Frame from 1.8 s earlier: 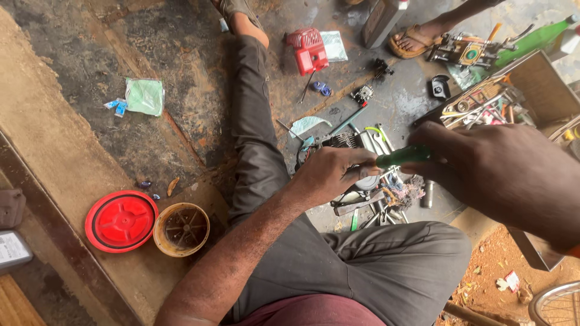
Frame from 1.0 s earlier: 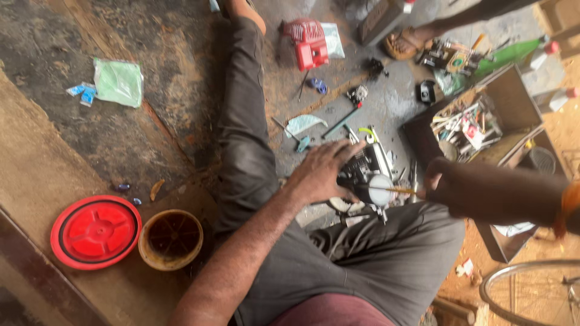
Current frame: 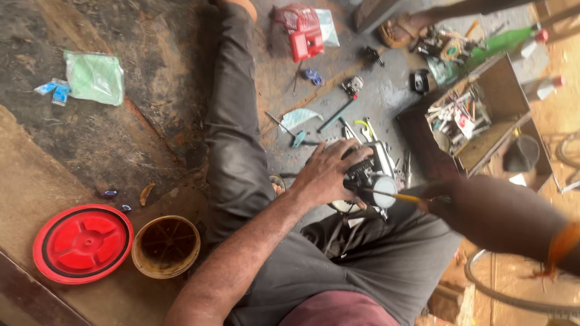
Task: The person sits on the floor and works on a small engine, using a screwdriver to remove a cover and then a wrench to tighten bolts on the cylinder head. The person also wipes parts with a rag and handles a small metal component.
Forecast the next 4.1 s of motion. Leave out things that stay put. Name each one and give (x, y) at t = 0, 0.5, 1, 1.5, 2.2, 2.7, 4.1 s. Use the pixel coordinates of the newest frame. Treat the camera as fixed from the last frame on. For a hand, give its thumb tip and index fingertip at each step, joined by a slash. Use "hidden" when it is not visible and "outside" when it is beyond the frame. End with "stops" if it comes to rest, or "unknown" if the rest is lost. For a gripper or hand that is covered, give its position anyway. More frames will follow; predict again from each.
green-handled screwdriver with yellow sleeve: (417, 200) (428, 214) (409, 246) (412, 214) (416, 215) (425, 224) (393, 257)
small engine: (364, 177) (366, 181) (366, 181) (366, 181) (344, 177) (353, 173) (361, 177)
left hand: (361, 212)/(367, 149) (365, 218)/(351, 162) (391, 264)/(393, 239) (390, 214)/(400, 203) (355, 215)/(382, 174) (371, 218)/(394, 179) (364, 236)/(359, 219)
right hand: (435, 209)/(434, 206) (450, 242)/(437, 217) (428, 272)/(416, 247) (435, 241)/(438, 220) (444, 238)/(453, 228) (451, 241)/(450, 225) (402, 272)/(389, 253)

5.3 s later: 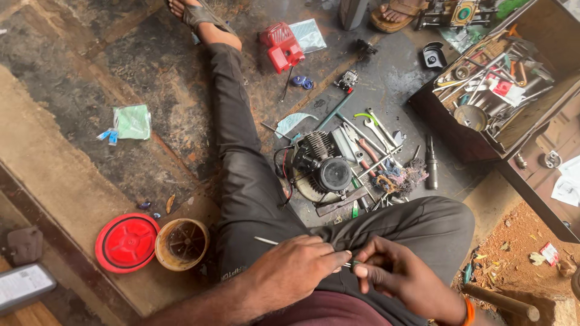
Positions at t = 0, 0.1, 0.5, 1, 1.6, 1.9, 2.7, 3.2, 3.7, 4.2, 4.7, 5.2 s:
green-handled screwdriver with yellow sleeve: (337, 261) (335, 260) (374, 232) (384, 187) (376, 178) (376, 179) (366, 183) (374, 193) (387, 199) (395, 159) (371, 156) (367, 155)
left hand: (332, 269)/(347, 253) (335, 268)/(351, 251) (358, 244)/(365, 226) (364, 198)/(375, 180) (366, 190)/(374, 173) (364, 191)/(372, 176) (361, 201)/(370, 176) (344, 212)/(364, 164) (348, 211)/(363, 164) (347, 188)/(357, 163) (346, 171)/(354, 160) (343, 169)/(350, 160)
right hand: (357, 268)/(358, 262) (355, 262)/(356, 267) (399, 250)/(398, 233) (408, 203)/(422, 185) (387, 189)/(401, 166) (385, 192)/(394, 170) (418, 203)/(422, 224) (460, 179)/(432, 209) (481, 194)/(434, 209) (559, 119)/(459, 163) (444, 107)/(403, 148) (429, 127)/(390, 137)

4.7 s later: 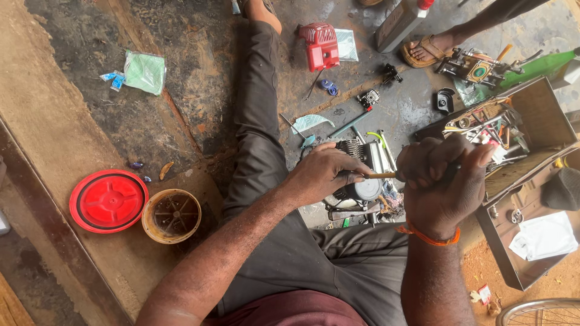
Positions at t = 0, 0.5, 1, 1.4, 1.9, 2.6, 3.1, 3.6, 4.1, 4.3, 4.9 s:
green-handled screwdriver with yellow sleeve: (390, 176) (387, 174) (375, 178) (377, 184) (386, 196) (378, 194) (395, 172) (389, 198) (385, 216) stops
small engine: (352, 174) (352, 174) (352, 174) (350, 175) (353, 179) (353, 182) (352, 176) (344, 169) (340, 163) (330, 166) (335, 167)
starter pull cord with dark handle: hidden hidden hidden hidden hidden hidden hidden (321, 158) (320, 156) (285, 123) (324, 156)
left hand: (361, 184)/(370, 175) (359, 181)/(366, 174) (362, 188)/(366, 178) (357, 217)/(366, 171) (358, 221)/(360, 180) (360, 221)/(360, 179) (356, 210)/(358, 167) (334, 160)/(321, 155) (330, 144)/(318, 149) (276, 91)/(271, 98) (326, 146)/(312, 148)
right hand: (498, 153)/(440, 178) (480, 167)/(435, 165) (442, 187)/(420, 208) (457, 178)/(450, 202) (474, 196)/(427, 218) (467, 196)/(429, 215) (521, 157)/(460, 164) (397, 151)/(397, 157) (323, 179)/(354, 156) (324, 182)/(349, 160) (327, 186)/(353, 160)

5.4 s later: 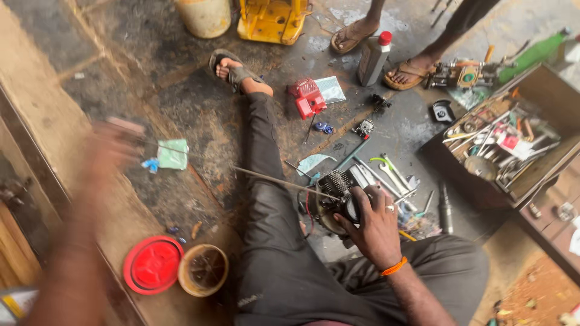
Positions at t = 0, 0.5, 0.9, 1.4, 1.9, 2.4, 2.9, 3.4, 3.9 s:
small engine: (339, 199) (339, 199) (354, 202) (351, 188) (352, 181) (352, 191) (351, 203) (346, 204) (345, 205)
starter pull cord with dark handle: (213, 161) (26, 188) (26, 188) (26, 188) (26, 188) (26, 188) hidden hidden hidden
left hand: (150, 129)/(141, 117) (300, 163)/(292, 164) (322, 172)/(330, 183) (342, 186)/(333, 169) (345, 186)/(330, 160) (345, 208)/(325, 169) (338, 227)/(330, 182) (322, 241)/(302, 194) (281, 220)/(243, 209)
right hand: (337, 217)/(354, 187) (340, 216)/(355, 185) (357, 222)/(379, 193) (349, 217)/(385, 191) (344, 204)/(379, 177) (345, 213)/(379, 179) (343, 226)/(382, 200) (355, 231)/(366, 206) (352, 232)/(367, 210)

